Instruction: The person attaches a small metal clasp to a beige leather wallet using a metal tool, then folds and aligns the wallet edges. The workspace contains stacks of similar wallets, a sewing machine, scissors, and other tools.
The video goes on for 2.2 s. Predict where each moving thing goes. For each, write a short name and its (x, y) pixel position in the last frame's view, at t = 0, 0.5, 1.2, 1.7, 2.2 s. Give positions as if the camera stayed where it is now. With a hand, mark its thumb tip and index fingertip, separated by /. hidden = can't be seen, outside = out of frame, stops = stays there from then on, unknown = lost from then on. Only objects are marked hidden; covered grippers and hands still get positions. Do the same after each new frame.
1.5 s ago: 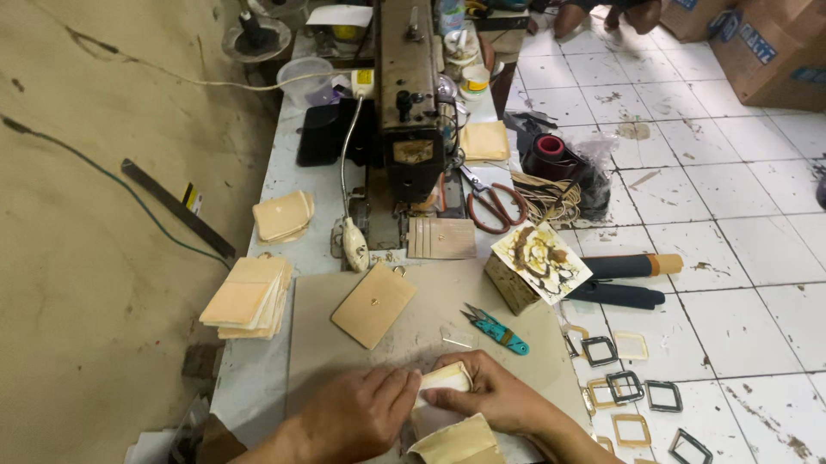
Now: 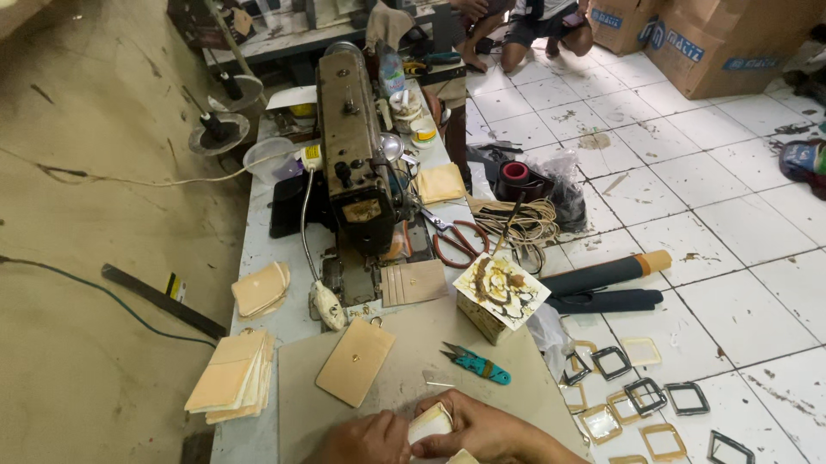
left hand: (404, 435)/(393, 438) (401, 433)/(402, 432) (403, 428)/(399, 432) (398, 433)/(400, 416) (400, 433)/(391, 429)
right hand: (411, 449)/(418, 446) (414, 455)/(415, 450) (417, 454)/(419, 446) (412, 445)/(404, 434) (404, 448)/(409, 445)

